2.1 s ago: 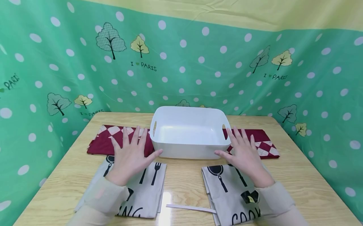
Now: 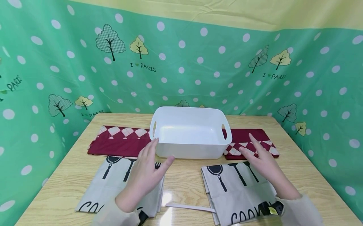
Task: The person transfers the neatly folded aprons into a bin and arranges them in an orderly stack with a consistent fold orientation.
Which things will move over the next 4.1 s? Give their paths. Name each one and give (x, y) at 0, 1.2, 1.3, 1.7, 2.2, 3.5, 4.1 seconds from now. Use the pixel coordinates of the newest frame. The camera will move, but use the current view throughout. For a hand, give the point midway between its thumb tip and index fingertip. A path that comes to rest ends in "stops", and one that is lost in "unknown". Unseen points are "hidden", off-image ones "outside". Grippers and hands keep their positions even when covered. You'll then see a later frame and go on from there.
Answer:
left hand: (163, 148) (178, 158) (179, 159) (184, 164) (187, 167) (197, 174) (202, 181)
right hand: (244, 142) (249, 151) (249, 152) (251, 156) (255, 160) (265, 165) (264, 172)

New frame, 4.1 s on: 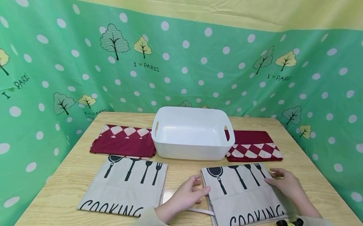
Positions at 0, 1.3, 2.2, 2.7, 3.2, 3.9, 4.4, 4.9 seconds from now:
folded grey COOKING apron: (243, 192) (242, 192) (240, 191) (239, 190) (242, 183) (243, 179) (238, 173) (229, 166)
left hand: (204, 183) (207, 190) (212, 193) (211, 191) (212, 186) (211, 181) (204, 172) (192, 160)
right hand: (267, 175) (265, 177) (265, 176) (266, 172) (270, 164) (270, 157) (264, 153) (257, 150)

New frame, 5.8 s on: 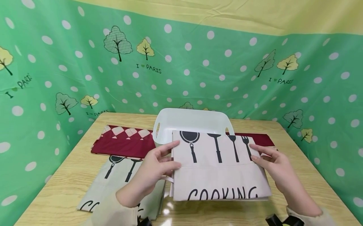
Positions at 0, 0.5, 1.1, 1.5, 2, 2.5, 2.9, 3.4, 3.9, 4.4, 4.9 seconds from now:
folded grey COOKING apron: (217, 163) (208, 160) (204, 151) (202, 144) (201, 137) (201, 131) (199, 128) (198, 126) (197, 125) (195, 127) (195, 128)
left hand: (177, 154) (168, 148) (164, 140) (162, 134) (163, 126) (164, 121) (164, 118) (162, 116) (163, 115) (162, 116) (162, 118)
right hand: (250, 152) (244, 151) (239, 142) (236, 136) (234, 129) (231, 123) (230, 120) (229, 118) (226, 117) (225, 119) (225, 121)

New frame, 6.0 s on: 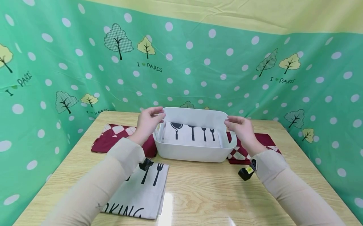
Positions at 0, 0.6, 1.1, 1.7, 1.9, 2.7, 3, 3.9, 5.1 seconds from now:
left hand: (161, 110) (157, 111) (155, 121) (141, 133) (137, 137) (119, 150) (115, 152) (108, 155) (100, 160)
right hand: (226, 119) (220, 120) (213, 126) (204, 138) (199, 142) (183, 159) (180, 162) (174, 166) (167, 177)

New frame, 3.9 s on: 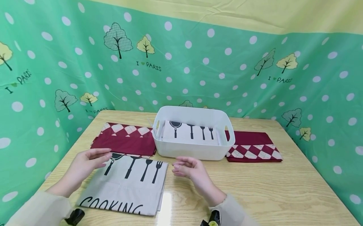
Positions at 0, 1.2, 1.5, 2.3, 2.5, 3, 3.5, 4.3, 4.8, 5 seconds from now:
left hand: (107, 153) (99, 158) (96, 160) (94, 164) (94, 164) (94, 166) (97, 170) (98, 175) stops
right hand: (173, 164) (167, 174) (165, 177) (164, 179) (164, 179) (164, 180) (164, 180) (163, 180) (159, 185) (158, 184)

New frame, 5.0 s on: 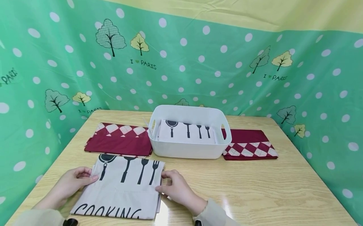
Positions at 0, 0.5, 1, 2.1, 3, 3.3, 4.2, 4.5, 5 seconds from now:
folded grey COOKING apron: (122, 185) (120, 186) (123, 184) (129, 181) (134, 175) (136, 174) (146, 167) (150, 165) (155, 161)
left hand: (92, 178) (92, 178) (93, 176) (95, 174) (98, 168) (100, 167) (108, 159) (111, 156) (115, 151)
right hand: (155, 184) (152, 185) (153, 183) (161, 180) (168, 176) (171, 174) (184, 164) (188, 162) (192, 157)

